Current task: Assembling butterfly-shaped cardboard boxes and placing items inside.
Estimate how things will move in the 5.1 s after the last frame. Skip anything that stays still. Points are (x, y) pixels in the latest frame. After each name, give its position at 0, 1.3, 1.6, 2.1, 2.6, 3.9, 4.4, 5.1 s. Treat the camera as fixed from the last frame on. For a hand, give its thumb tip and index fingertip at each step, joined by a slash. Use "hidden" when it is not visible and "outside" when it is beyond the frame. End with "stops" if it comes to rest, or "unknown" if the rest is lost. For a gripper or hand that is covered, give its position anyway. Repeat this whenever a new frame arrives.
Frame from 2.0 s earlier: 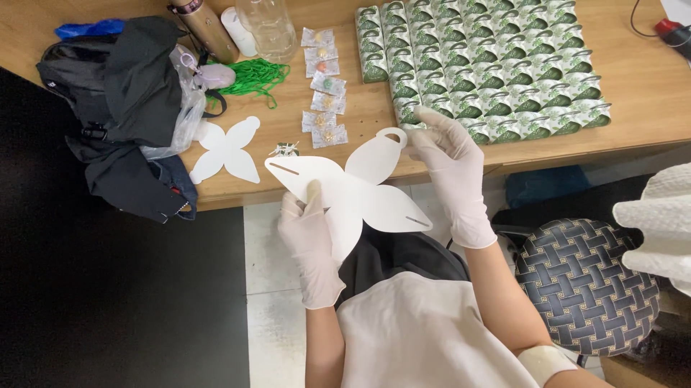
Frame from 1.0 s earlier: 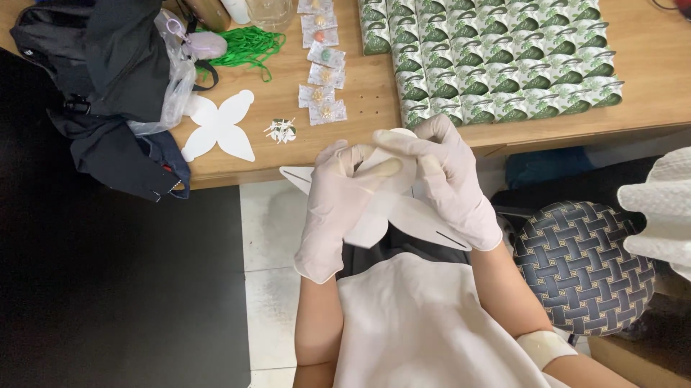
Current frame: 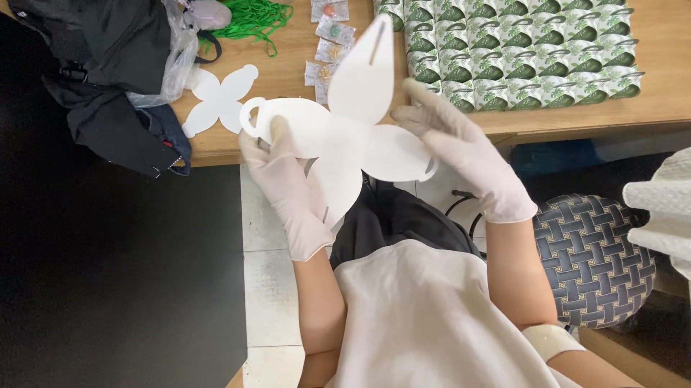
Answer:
leaf-print butterfly cardboard box: (351, 140) (421, 149) (412, 161) (402, 143) (363, 134) (362, 122) (360, 124) (350, 117)
wrapped candy packet: (327, 93) (327, 93) (327, 93) (330, 87) (328, 91) (352, 90) (355, 91) hidden
left hand: (281, 120)/(267, 109) (324, 151)/(321, 152) (327, 104)/(315, 116) (329, 109)/(305, 111) (341, 141)/(327, 117) (366, 127)/(348, 104) (363, 162)/(349, 162) (368, 125)/(339, 100)
right hand: (419, 113)/(410, 88) (473, 106)/(472, 105) (456, 122)/(454, 124) (440, 106)/(438, 107) (377, 94)/(377, 95) (360, 123)/(374, 100) (363, 118)/(378, 92) (365, 118)/(362, 98)

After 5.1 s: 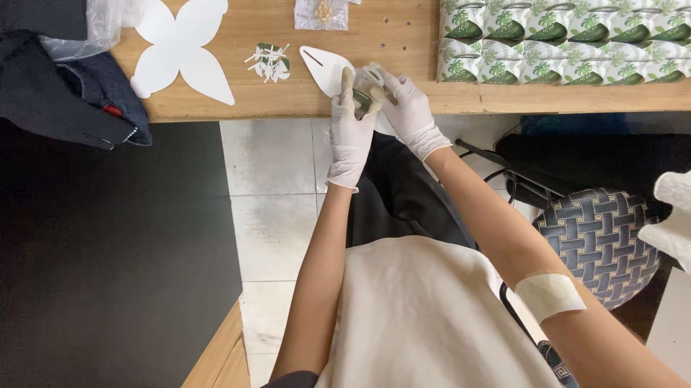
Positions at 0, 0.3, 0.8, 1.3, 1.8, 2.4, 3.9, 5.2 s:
leaf-print butterfly cardboard box: (356, 92) (354, 84) (355, 81) (361, 98) (358, 94) (351, 88) (362, 83) (370, 79)
left hand: (379, 105)/(343, 66) (380, 100)/(347, 56) (372, 99)/(359, 62) (357, 97)/(355, 85) (347, 91)/(349, 89) (309, 103)/(273, 86) (358, 90)/(358, 63) (366, 76)/(363, 62)
right hand: (376, 93)/(377, 66) (387, 101)/(367, 78) (371, 92)/(370, 80) (368, 93)/(364, 86) (366, 84)/(366, 80) (364, 77)/(363, 76) (365, 79)/(368, 68) (379, 75)/(377, 61)

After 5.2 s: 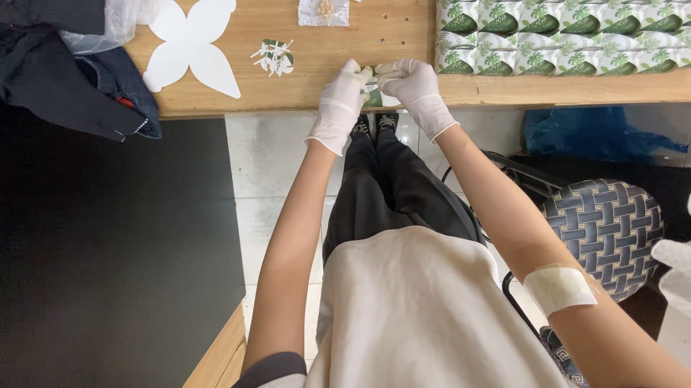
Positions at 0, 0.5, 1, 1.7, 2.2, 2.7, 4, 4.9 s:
leaf-print butterfly cardboard box: (373, 88) (376, 91) (376, 92) (376, 91) (363, 91) (350, 95) (369, 93) (364, 92)
left hand: (368, 86)/(366, 73) (368, 85)/(372, 79) (365, 83)/(369, 78) (364, 84)/(368, 79) (348, 113)/(328, 87) (353, 132)/(343, 120) (369, 101)/(361, 62) (364, 100)/(356, 70)
right hand: (381, 84)/(379, 71) (380, 81)/(386, 74) (378, 81)/(390, 73) (379, 80)/(395, 77) (361, 90)/(361, 63) (373, 75)/(367, 76) (377, 86)/(379, 78) (371, 95)/(369, 81)

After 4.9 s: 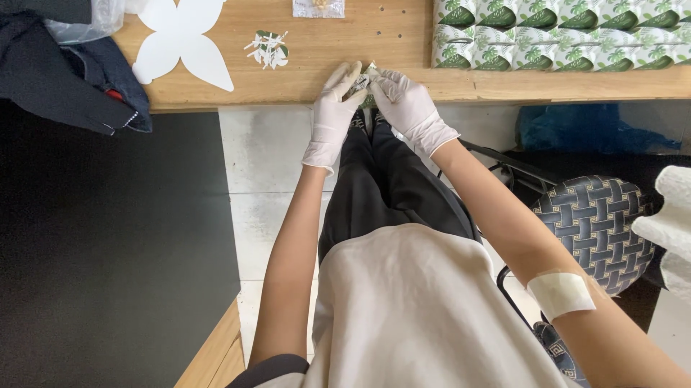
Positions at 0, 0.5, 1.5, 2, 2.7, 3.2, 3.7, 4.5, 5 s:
leaf-print butterfly cardboard box: (366, 85) (371, 89) (372, 92) (375, 87) (374, 91) (373, 89) (374, 90) (364, 100) (374, 73)
left hand: (366, 94)/(359, 63) (368, 99)/(364, 67) (371, 98)/(370, 70) (372, 88)/(370, 74) (368, 85)/(374, 73) (366, 87)/(372, 77) (367, 89)/(368, 78) (366, 122)/(340, 72) (360, 129)/(331, 68)
right hand: (374, 88)/(372, 75) (376, 88)/(379, 81) (378, 84)/(383, 85) (380, 84)/(388, 84) (382, 80)/(383, 85) (382, 81)/(383, 85) (389, 78)/(395, 84) (375, 93)/(372, 85) (388, 67)/(394, 63)

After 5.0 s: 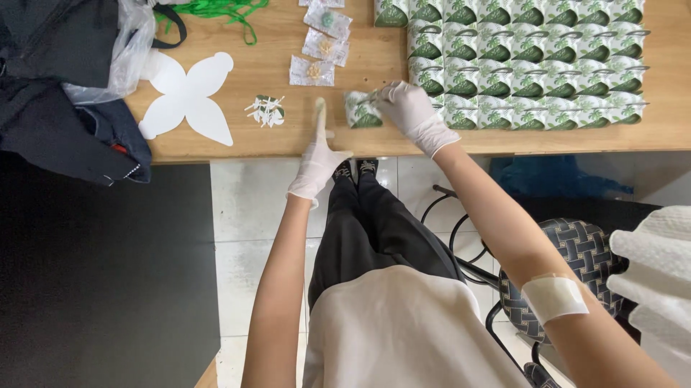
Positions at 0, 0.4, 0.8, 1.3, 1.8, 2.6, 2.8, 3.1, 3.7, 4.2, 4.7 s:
leaf-print butterfly cardboard box: (364, 109) (393, 40) (399, 26) (408, 25) stops
butterfly cardboard box blank: (187, 95) (187, 95) (187, 95) (178, 83) (187, 91) (264, 125) (342, 144) (373, 227) (399, 294) (377, 291) (363, 295)
left hand: (352, 159)/(325, 105) (338, 194)/(305, 157) (313, 192)/(284, 168) (265, 132)/(221, 108) (226, 133)/(221, 120) (273, 187)/(274, 153) (354, 229)/(358, 207) (449, 306)/(395, 220) (388, 171)/(398, 149) (359, 174)/(358, 163) (343, 188)/(357, 193)
right hand: (377, 104)/(382, 101) (402, 35)/(400, 28) (413, 15)/(411, 1) (415, 161)/(414, 144) (439, 162)/(434, 148) (401, 111)/(398, 87) (409, 102)/(403, 79) (419, 141)/(419, 114) (397, 188)/(390, 179) (377, 208)/(373, 201) (373, 215)/(362, 206)

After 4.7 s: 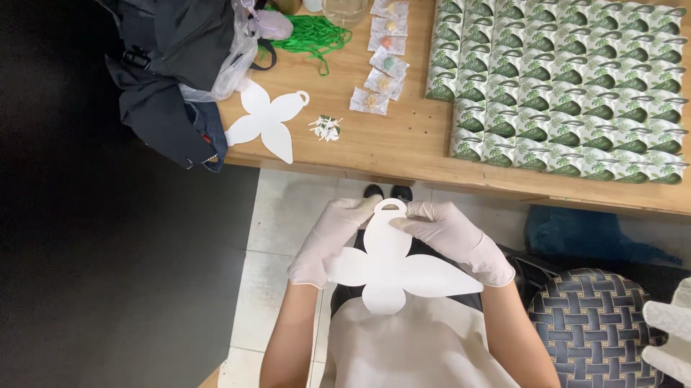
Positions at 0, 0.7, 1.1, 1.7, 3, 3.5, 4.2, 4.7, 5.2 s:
butterfly cardboard box blank: (385, 269) (398, 250) (413, 227) (404, 208) (417, 270) (409, 263) (420, 228) (404, 207) (412, 229)
left hand: (376, 199)/(386, 208) (354, 166)/(350, 167) (317, 141)/(315, 144) (388, 172)/(388, 152) (404, 206)/(408, 200) (395, 198)/(397, 194) (311, 129)/(313, 135) (338, 163)/(356, 153) (398, 196)/(402, 167)
right hand: (398, 224)/(389, 218) (413, 215)/(409, 216) (448, 195)/(445, 194) (469, 185)/(513, 153) (419, 214)/(423, 210) (413, 206)/(415, 204) (435, 188)/(440, 192) (466, 180)/(468, 176) (428, 192)/(447, 156)

